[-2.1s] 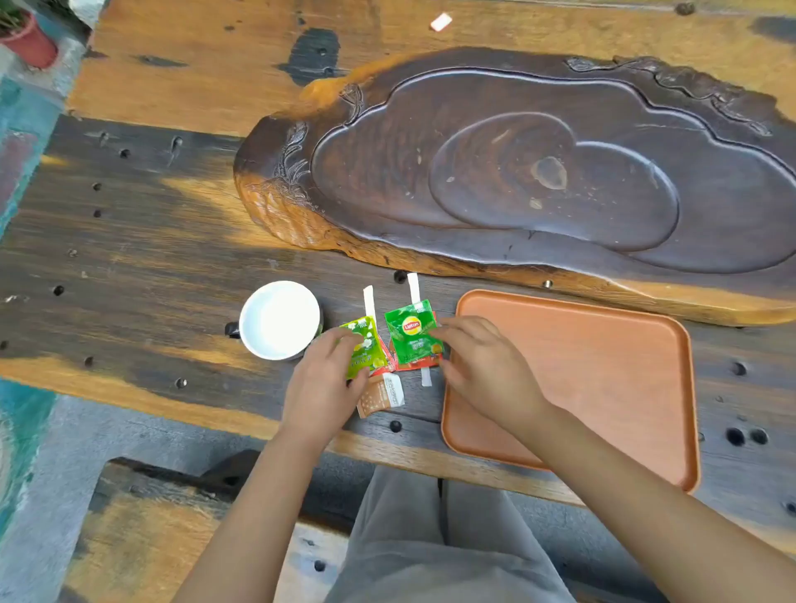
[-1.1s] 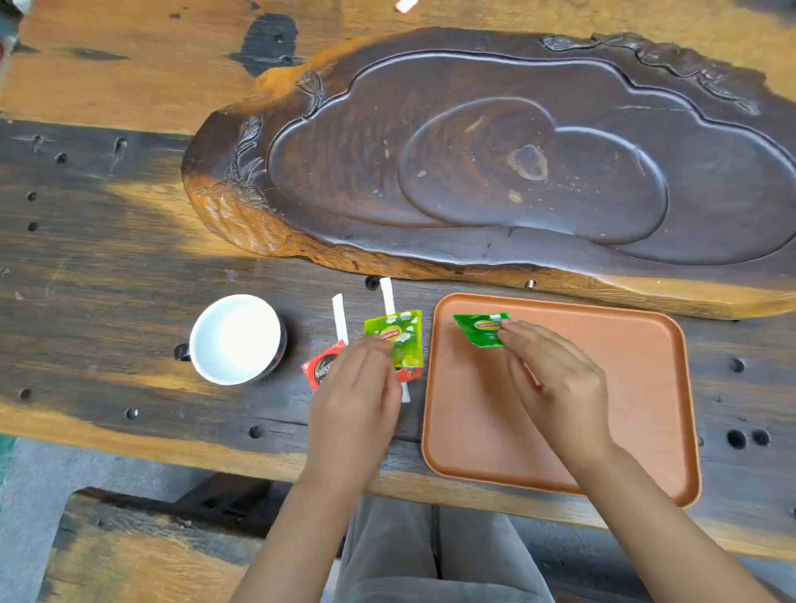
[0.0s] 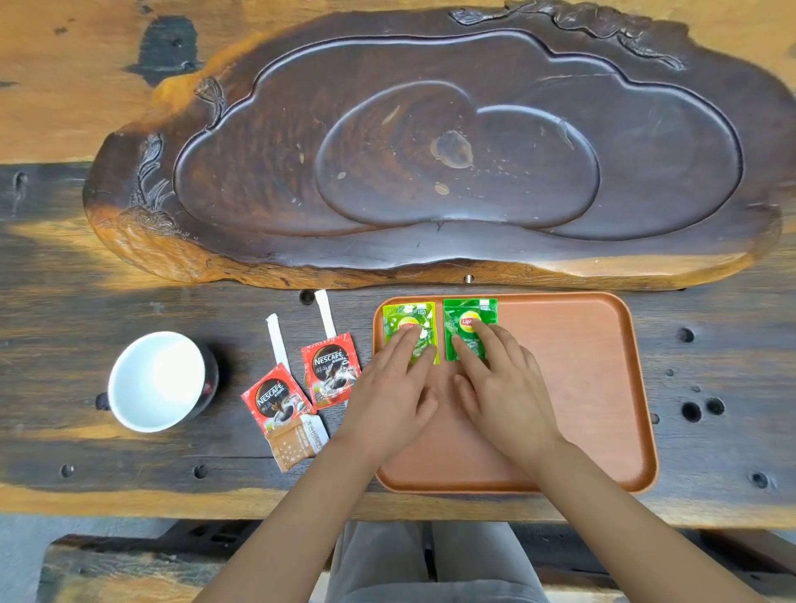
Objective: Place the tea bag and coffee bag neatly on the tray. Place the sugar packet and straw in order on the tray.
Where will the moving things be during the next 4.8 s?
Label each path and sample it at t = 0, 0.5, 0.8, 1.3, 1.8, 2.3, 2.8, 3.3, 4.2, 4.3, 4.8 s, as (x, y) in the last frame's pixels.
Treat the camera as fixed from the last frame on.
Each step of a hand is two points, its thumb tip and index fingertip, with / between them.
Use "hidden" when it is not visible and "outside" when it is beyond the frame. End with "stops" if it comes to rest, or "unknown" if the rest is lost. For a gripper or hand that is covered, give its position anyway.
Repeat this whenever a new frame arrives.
red Nescafe coffee sachet: (277, 400) (277, 400) (277, 400) (276, 399) (268, 398) (358, 409) (415, 423) (415, 409) (414, 399) stops
red Nescafe coffee sachet: (332, 370) (332, 370) (332, 370) (327, 373) (325, 379) (424, 389) (468, 413) (476, 405) (478, 398) stops
brown sugar packet: (297, 441) (297, 441) (297, 441) (297, 441) (297, 441) (297, 441) (297, 441) (297, 441) (292, 430) stops
left hand: (430, 384)/(431, 344) (426, 380)/(430, 342) (410, 386)/(415, 343) (288, 425)/(270, 384) (247, 406)/(260, 387) (344, 394)/(363, 380) (408, 453)/(417, 417) (414, 450)/(426, 411) (297, 458)/(283, 413) (293, 468)/(280, 420) (283, 453)/(278, 439)
right hand: (464, 379)/(462, 341) (464, 380)/(463, 344) (453, 378)/(450, 336) (349, 390)/(330, 355) (346, 380)/(335, 367) (453, 371)/(420, 362) (479, 424)/(475, 389) (487, 432)/(475, 398) (377, 405)/(373, 376) (355, 405)/(348, 375) (346, 382)/(337, 382)

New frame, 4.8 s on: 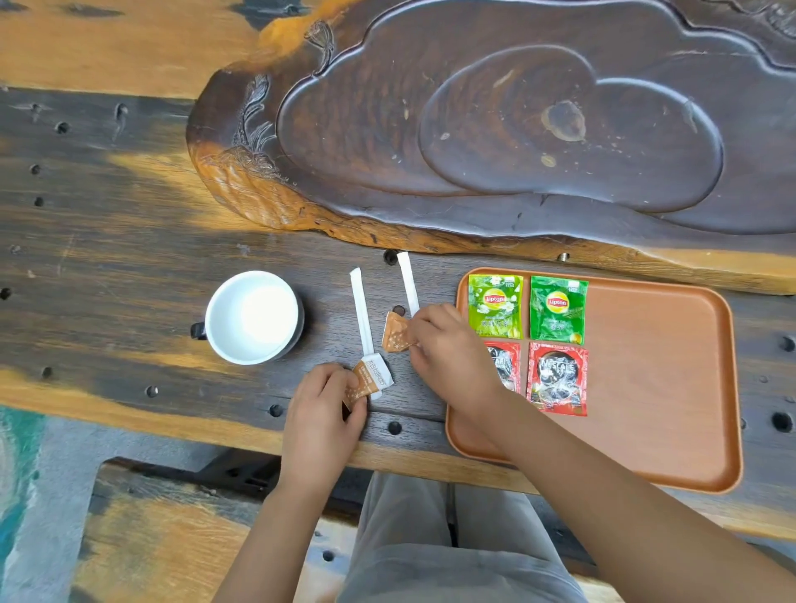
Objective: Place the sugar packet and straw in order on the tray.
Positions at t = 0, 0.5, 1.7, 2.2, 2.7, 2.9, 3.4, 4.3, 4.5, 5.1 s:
brown sugar packet: (367, 379) (493, 424) (489, 431) (482, 433) stops
brown sugar packet: (402, 332) (552, 418) (562, 442) (577, 438) stops
white paper-wrapped straw: (364, 331) (364, 331) (364, 331) (364, 331) (364, 330) (362, 330) (375, 324) (628, 377) stops
white paper-wrapped straw: (413, 301) (413, 301) (413, 301) (413, 301) (412, 298) (409, 298) (437, 322) (665, 378) (667, 390) (671, 390)
left hand: (358, 404)/(356, 389) (467, 446)/(475, 430) (485, 489)/(499, 454) (389, 345)/(382, 318) (369, 336)/(350, 327) (363, 337)/(357, 343) (369, 322)/(373, 326) (621, 376)/(628, 375) (623, 375)/(620, 384) (635, 433)/(652, 359)
right hand: (426, 344)/(418, 343) (568, 429)/(564, 430) (572, 482)/(552, 459) (468, 354)/(465, 329) (429, 323)/(423, 304) (434, 326)/(422, 312) (444, 331)/(448, 341) (676, 392)/(676, 406) (681, 402)/(685, 411) (676, 431)/(671, 372)

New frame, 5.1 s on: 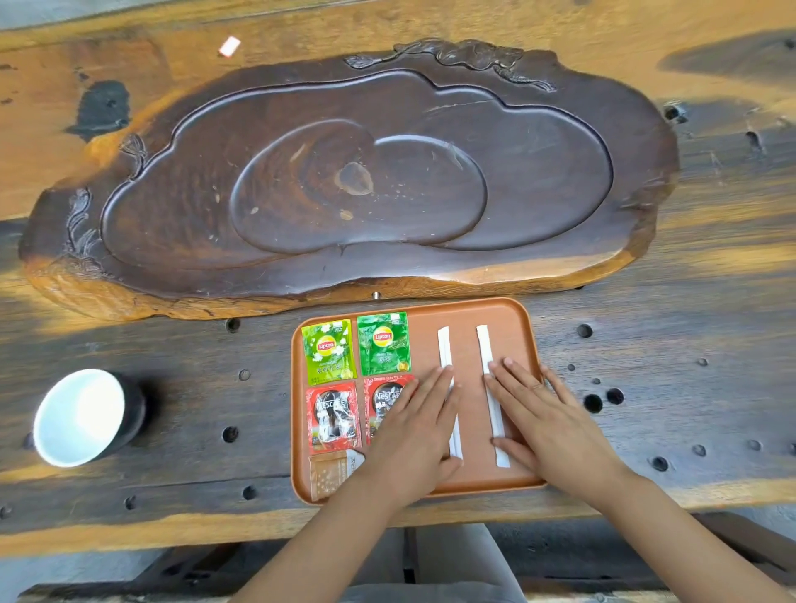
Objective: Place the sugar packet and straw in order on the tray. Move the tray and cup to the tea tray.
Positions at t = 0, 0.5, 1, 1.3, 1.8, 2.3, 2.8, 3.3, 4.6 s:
white paper-wrapped straw: (449, 393) (450, 392) (382, 164) stops
white paper-wrapped straw: (493, 395) (491, 393) (422, 164) stops
orange-brown plastic tray: (418, 399) (418, 399) (421, 398) (423, 399) (416, 399) (371, 325) (341, 165) (351, 163) (353, 166)
left hand: (464, 445)/(463, 372) (462, 444)/(464, 373) (336, 396)/(325, 364) (297, 408)/(306, 400) (270, 425)/(288, 395) (213, 352)/(230, 315) (201, 190)/(218, 162) (225, 185)/(243, 158) (218, 277)/(225, 268)
right hand: (494, 435)/(492, 379) (493, 442)/(486, 377) (522, 395)/(536, 356) (532, 392)/(538, 353) (554, 394)/(533, 350) (521, 314)/(502, 270) (477, 151)/(459, 122) (472, 148)/(457, 124) (341, 246)/(337, 228)

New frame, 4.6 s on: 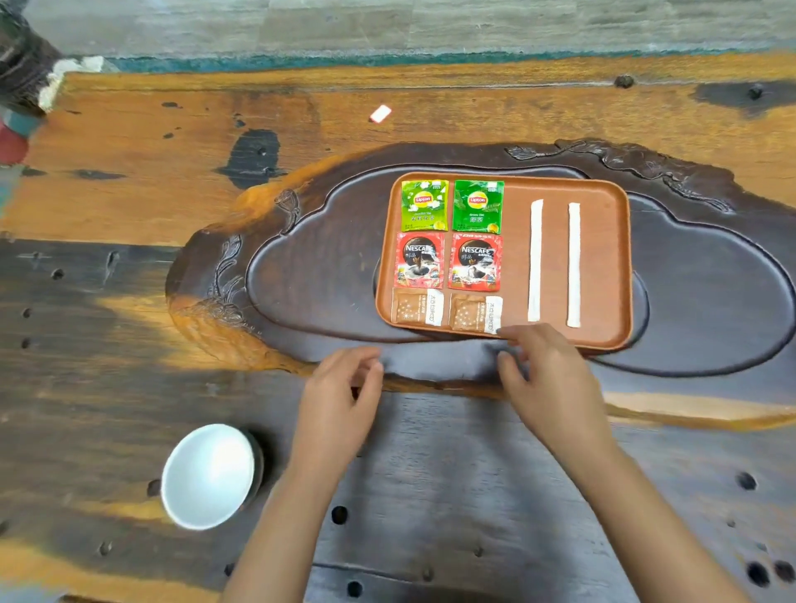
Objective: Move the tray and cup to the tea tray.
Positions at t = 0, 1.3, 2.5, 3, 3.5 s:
dark cup with white interior: (211, 476) (215, 475) (318, 244) (328, 239) (329, 238)
left hand: (373, 363)/(380, 353) (162, 504)/(177, 493) (265, 247)/(271, 249) (279, 240)/(286, 240) (265, 225)/(270, 213)
right hand: (506, 355)/(500, 333) (403, 457)/(399, 419) (408, 466)/(394, 420) stops

